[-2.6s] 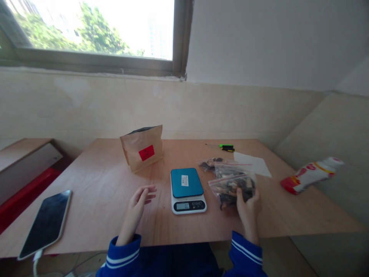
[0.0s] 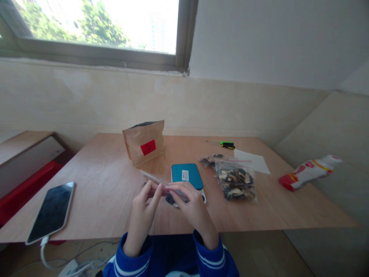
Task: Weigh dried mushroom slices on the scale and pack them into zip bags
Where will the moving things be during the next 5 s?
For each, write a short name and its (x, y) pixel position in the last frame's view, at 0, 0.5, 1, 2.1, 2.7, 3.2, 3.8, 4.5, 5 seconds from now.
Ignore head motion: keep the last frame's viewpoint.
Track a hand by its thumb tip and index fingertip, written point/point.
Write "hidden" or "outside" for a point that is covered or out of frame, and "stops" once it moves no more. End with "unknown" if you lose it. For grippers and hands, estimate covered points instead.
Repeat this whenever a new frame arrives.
clear zip bag: (164, 189) (156, 186) (156, 185) (179, 183) (166, 181) (166, 184) (165, 190) (160, 188) (157, 186)
left hand: (163, 187)/(164, 194) (161, 185)/(162, 195) (167, 190)/(163, 203) (159, 182)/(168, 180) (158, 181)/(161, 177) (162, 181)/(162, 174) (154, 181)/(158, 179) unknown
right hand: (170, 192)/(164, 189) (167, 195)/(161, 192) (164, 198)/(165, 198) (196, 173)/(194, 173) (174, 184)/(174, 176) (167, 182)/(167, 176) (170, 184)/(174, 183) (174, 180)/(175, 181) (178, 180)/(181, 178)

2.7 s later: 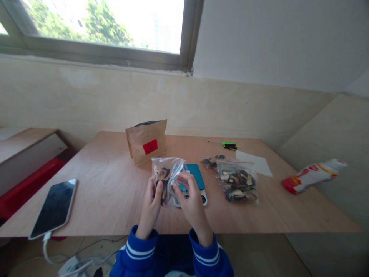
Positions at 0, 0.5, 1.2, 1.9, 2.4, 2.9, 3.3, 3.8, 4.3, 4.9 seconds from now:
clear zip bag: (168, 181) (168, 184) (167, 190) (162, 187) (159, 185) (135, 185) (125, 187) stops
brown paper pouch with red label: (147, 142) (147, 142) (147, 142) (147, 142) (147, 142) (147, 142) (147, 142) (159, 145) (157, 154) (161, 152)
handful of dried mushroom slices: hidden hidden hidden (175, 192) (177, 191) (195, 189) (201, 190) (203, 187) (170, 152) hidden
right hand: (176, 184)/(176, 176) (168, 182)/(169, 176) (172, 183)/(175, 183) (176, 180)/(176, 181) (180, 180)/(182, 178) (197, 179)/(199, 179) (202, 181)/(205, 181) (202, 174)/(204, 173) (166, 141)/(166, 140) (165, 144)/(160, 137)

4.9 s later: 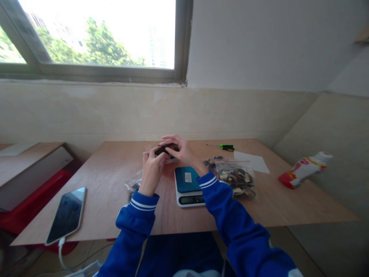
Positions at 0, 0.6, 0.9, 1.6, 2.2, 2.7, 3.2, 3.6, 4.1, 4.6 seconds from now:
clear zip bag: (133, 189) (133, 189) (140, 188) (152, 176) (161, 182) (164, 179) (162, 181) (162, 182) (157, 179) (155, 180)
brown paper pouch with red label: (164, 155) (162, 153) (164, 147) stops
handful of dried mushroom slices: hidden hidden hidden hidden hidden hidden (166, 193) (164, 196) (169, 188) (183, 159)
left hand: (165, 158)/(170, 159) (137, 163)/(136, 156) (134, 184)/(130, 188) (146, 175)/(146, 174) (152, 167)/(155, 166) (161, 175)/(161, 166) (156, 175)/(158, 170) (159, 182)/(154, 171) (155, 185)/(152, 177) (153, 189)/(150, 182)
right hand: (167, 148)/(162, 143) (177, 151)/(169, 143) (173, 164)/(164, 162) (158, 177)/(155, 177) (165, 181)/(160, 181) (168, 181)/(164, 179) (163, 182)/(160, 180) (162, 187)/(159, 185) (167, 180)/(167, 180) (183, 152)/(184, 152)

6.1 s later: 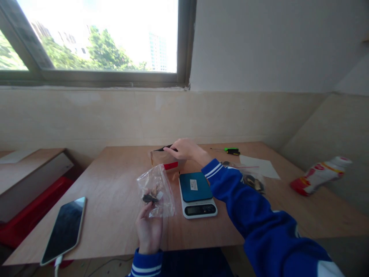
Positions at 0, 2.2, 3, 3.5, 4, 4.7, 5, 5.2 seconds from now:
clear zip bag: (156, 192) (162, 206) (183, 214) (186, 212) (182, 208) (173, 203) (175, 203) (168, 205)
handful of dried mushroom slices: (150, 198) (153, 213) (175, 217) (182, 218) (177, 210) (172, 205) (177, 204) (182, 209)
left hand: (151, 202)/(146, 190) (157, 218)/(149, 200) (177, 223)/(173, 209) (183, 224)/(179, 209) (171, 205)/(176, 198) (161, 202)/(164, 196) (165, 203)/(168, 197) (157, 203)/(160, 196)

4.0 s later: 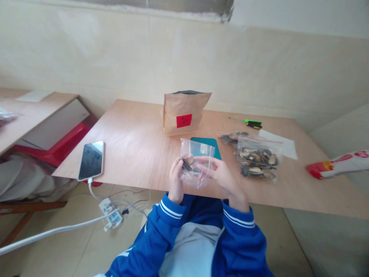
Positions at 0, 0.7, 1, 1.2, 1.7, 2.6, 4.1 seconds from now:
clear zip bag: (195, 162) (185, 158) (187, 158) (180, 159) (155, 160) (155, 157) (135, 137)
handful of dried mushroom slices: (187, 165) (181, 161) (186, 160) (191, 165) (212, 78) hidden hidden
left hand: (182, 160)/(187, 156) (172, 156)/(175, 152) (176, 157)/(178, 153) (168, 156)/(171, 152) (145, 160)/(148, 156) (167, 166)/(163, 156) (166, 158)/(170, 155)
right hand: (197, 166)/(194, 160) (177, 164)/(179, 159) (180, 162)/(183, 154) (187, 166)/(191, 155) (205, 79)/(215, 75) (184, 95)/(184, 102) (267, 158)/(274, 157)

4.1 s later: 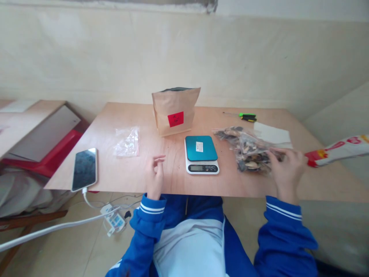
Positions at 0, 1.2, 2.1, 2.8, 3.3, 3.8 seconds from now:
clear zip bag: (255, 152) (192, 149) (183, 163) (211, 155) (189, 154) (182, 152)
left hand: (161, 160)/(165, 157) (172, 156)/(161, 150) (184, 160)/(184, 167) (189, 167)/(185, 175) (177, 154)/(176, 147) (166, 153)/(166, 148)
right hand: (262, 151)/(270, 149) (197, 153)/(195, 155) (186, 163)/(185, 161) (226, 147)/(226, 151) (202, 149)/(199, 148) (176, 167)/(173, 151)

